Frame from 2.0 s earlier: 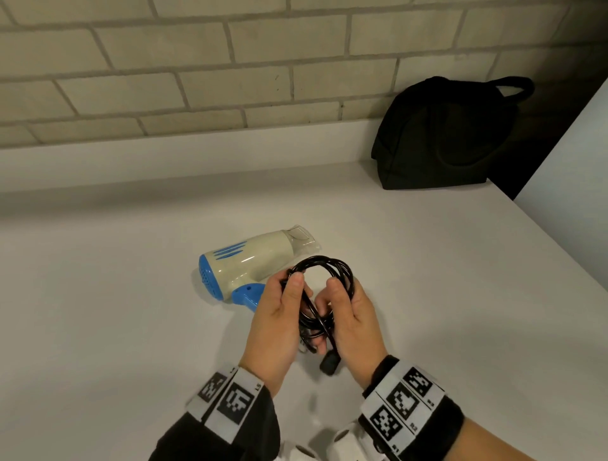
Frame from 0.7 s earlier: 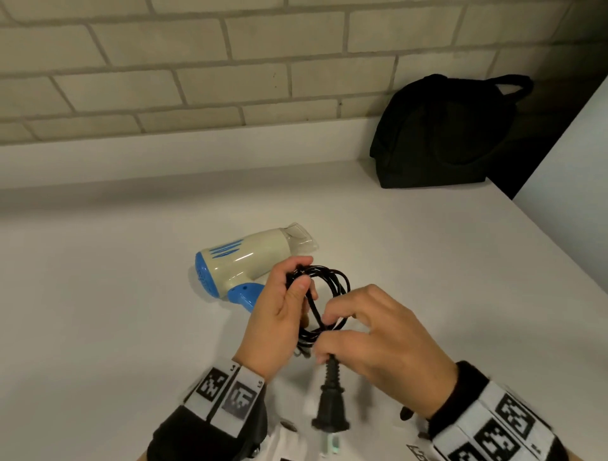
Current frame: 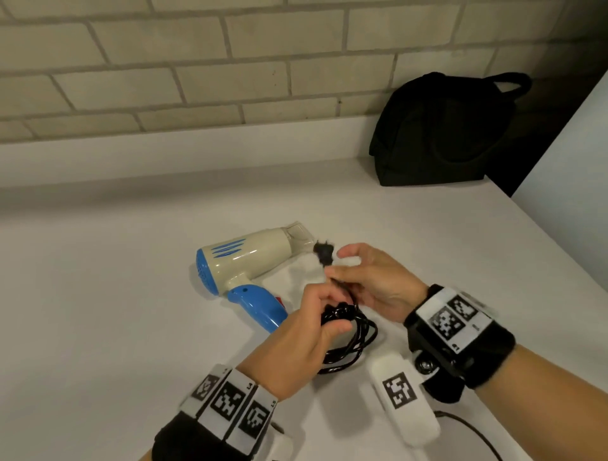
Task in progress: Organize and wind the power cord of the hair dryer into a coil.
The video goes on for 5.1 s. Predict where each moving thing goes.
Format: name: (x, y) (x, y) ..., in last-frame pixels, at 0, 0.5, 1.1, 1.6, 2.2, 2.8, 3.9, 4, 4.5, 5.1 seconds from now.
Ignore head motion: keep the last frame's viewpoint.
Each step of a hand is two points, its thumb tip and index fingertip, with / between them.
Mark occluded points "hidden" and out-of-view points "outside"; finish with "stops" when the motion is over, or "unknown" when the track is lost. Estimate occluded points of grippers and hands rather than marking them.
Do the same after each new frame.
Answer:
coiled black power cord: (344, 337) (328, 311) (332, 305) (321, 299) (308, 302) (306, 302) (306, 299) (307, 298) (325, 318) (316, 306)
left hand: (357, 317)/(350, 302) (324, 287)/(331, 270) (333, 294)/(328, 273) (320, 293)/(308, 289) (300, 299)/(286, 272) (295, 281)/(307, 275) (301, 256)/(306, 262) (303, 255)/(308, 260) (351, 303)/(334, 283) (321, 286)/(308, 274)
right hand: (322, 270)/(328, 253) (322, 306)/(312, 302) (330, 287)/(326, 279) (319, 284)/(316, 275) (305, 288)/(303, 273) (307, 299)/(306, 263) (331, 299)/(312, 301) (341, 302)/(317, 302) (331, 236)/(330, 234) (310, 302)/(303, 297)

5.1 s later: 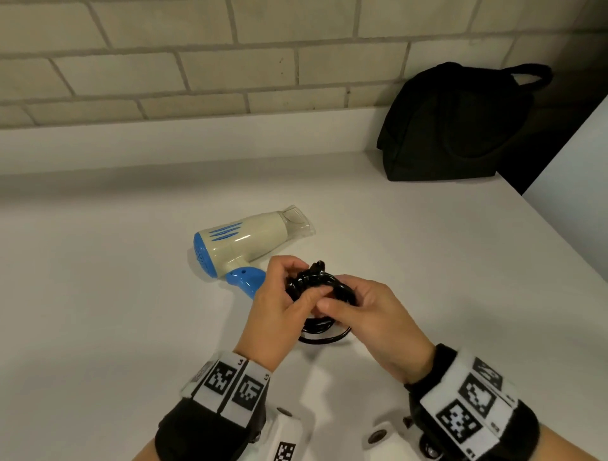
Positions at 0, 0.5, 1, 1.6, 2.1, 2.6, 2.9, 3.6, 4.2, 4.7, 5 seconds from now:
coiled black power cord: (321, 305) (309, 304) (303, 301) (312, 300) (307, 311) (327, 317) (314, 286) (253, 306) (243, 321) (237, 321) (231, 337)
left hand: (326, 284)/(314, 272) (312, 279)/(308, 284) (305, 279)/(309, 280) (311, 264)/(310, 245) (302, 260)/(307, 270) (336, 288)/(342, 277) (301, 293)/(267, 303) (231, 304)/(231, 292) (223, 262)/(241, 268) (214, 272)/(223, 314) (222, 282)/(246, 307)
right hand: (315, 301)/(308, 295) (310, 296)/(312, 281) (304, 323)/(301, 299) (323, 301)/(301, 278) (313, 312)/(301, 294) (348, 243)/(342, 253) (362, 225)/(351, 230) (302, 248)/(270, 257) (238, 271)/(239, 258) (238, 306)/(235, 328) (218, 315)/(216, 284)

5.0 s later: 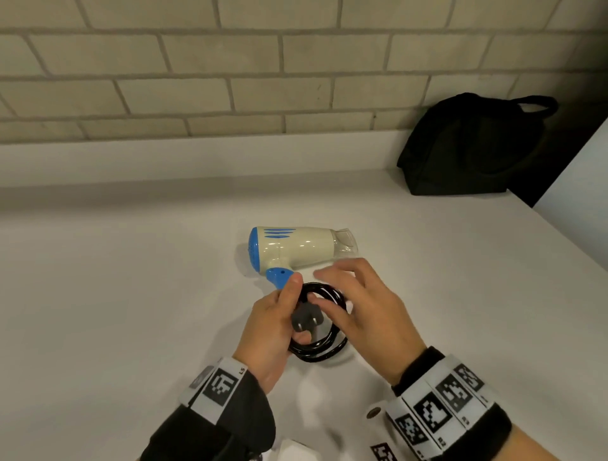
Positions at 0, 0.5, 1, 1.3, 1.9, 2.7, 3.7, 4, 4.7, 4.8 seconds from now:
coiled black power cord: (317, 321) (323, 316) (322, 332) (325, 335) (333, 314) (359, 300) (366, 319) (340, 327) (339, 334) (335, 336)
left hand: (302, 273)/(318, 299) (309, 272)/(320, 298) (336, 310)/(331, 309) (336, 307)/(323, 280) (340, 289)/(322, 273) (353, 275)/(349, 260) (379, 281)/(370, 294) (343, 285)/(344, 287) (357, 323)/(356, 286) (352, 315)/(349, 285)
right hand: (313, 298)/(309, 271) (324, 266)/(319, 271) (316, 281)/(313, 274) (323, 315)/(314, 279) (332, 309)/(346, 273) (379, 310)/(391, 288) (361, 316)/(364, 300) (347, 328)/(346, 327) (341, 333)/(344, 331) (341, 333)/(344, 329)

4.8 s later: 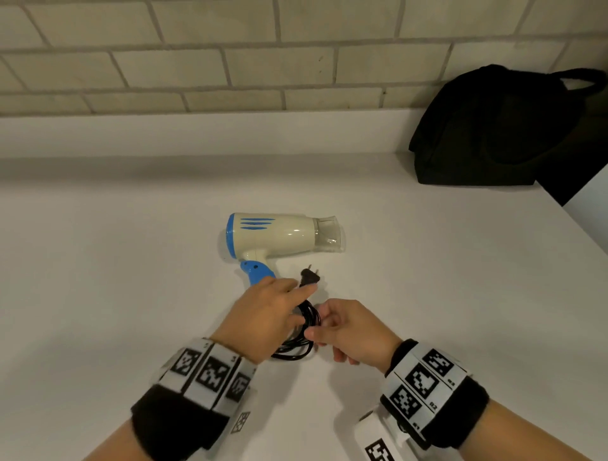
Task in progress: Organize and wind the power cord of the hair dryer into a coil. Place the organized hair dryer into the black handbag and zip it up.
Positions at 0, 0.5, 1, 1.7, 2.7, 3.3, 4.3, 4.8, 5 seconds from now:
coiled black power cord: (295, 330) (309, 331) (301, 320) (304, 311) (311, 336) (315, 282) (278, 313) hidden hidden
left hand: (313, 312)/(320, 279) (320, 304)/(322, 251) (303, 291)/(306, 277) (301, 295)/(302, 269) (313, 284)/(331, 292) (301, 275)/(305, 267) (288, 321)/(281, 284) unknown
right hand: (303, 327)/(309, 323) (313, 283)/(313, 281) (301, 309)/(303, 277) (307, 331)/(310, 312) (301, 315)/(306, 301) (321, 261)/(322, 254) (285, 325)/(286, 305) unknown

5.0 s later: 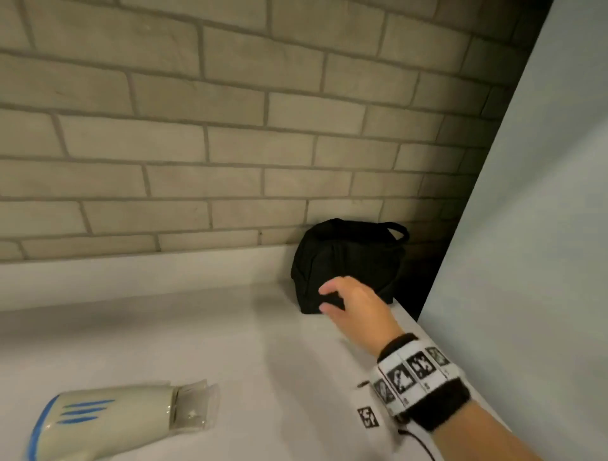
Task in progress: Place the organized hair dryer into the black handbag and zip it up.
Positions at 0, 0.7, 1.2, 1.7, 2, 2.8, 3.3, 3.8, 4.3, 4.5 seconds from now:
black handbag: (348, 263) (330, 324) (304, 417) outside outside outside outside (321, 456) outside outside

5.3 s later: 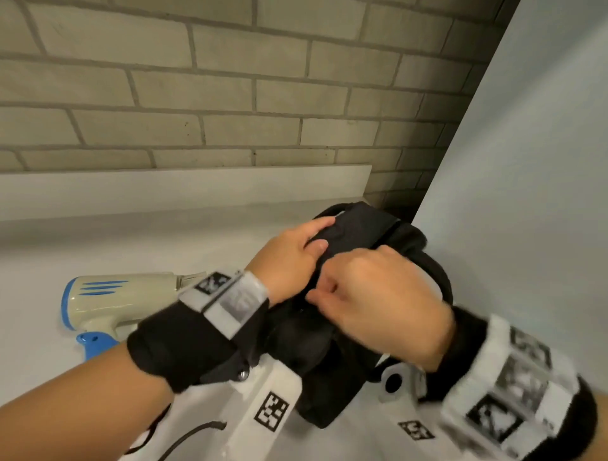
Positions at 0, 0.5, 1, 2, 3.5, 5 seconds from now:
cream and blue hair dryer: (122, 300) (122, 300) (122, 300) (122, 300) (38, 327) (241, 115)
coiled black power cord: (147, 433) (147, 433) (147, 433) (147, 433) outside (274, 252)
black handbag: (337, 309) (311, 318) (296, 312) (264, 300) (268, 302) (263, 319)
left hand: (324, 238)/(338, 212) (302, 248)/(307, 223) (295, 246)/(298, 214) (246, 212)/(261, 183) (91, 381)/(83, 370) (230, 324)/(251, 292)
right hand: (307, 278)/(325, 296) (288, 341)/(315, 373) (313, 323)/(273, 329) (287, 337)/(294, 312) outside/(60, 438) (277, 258)/(246, 215)

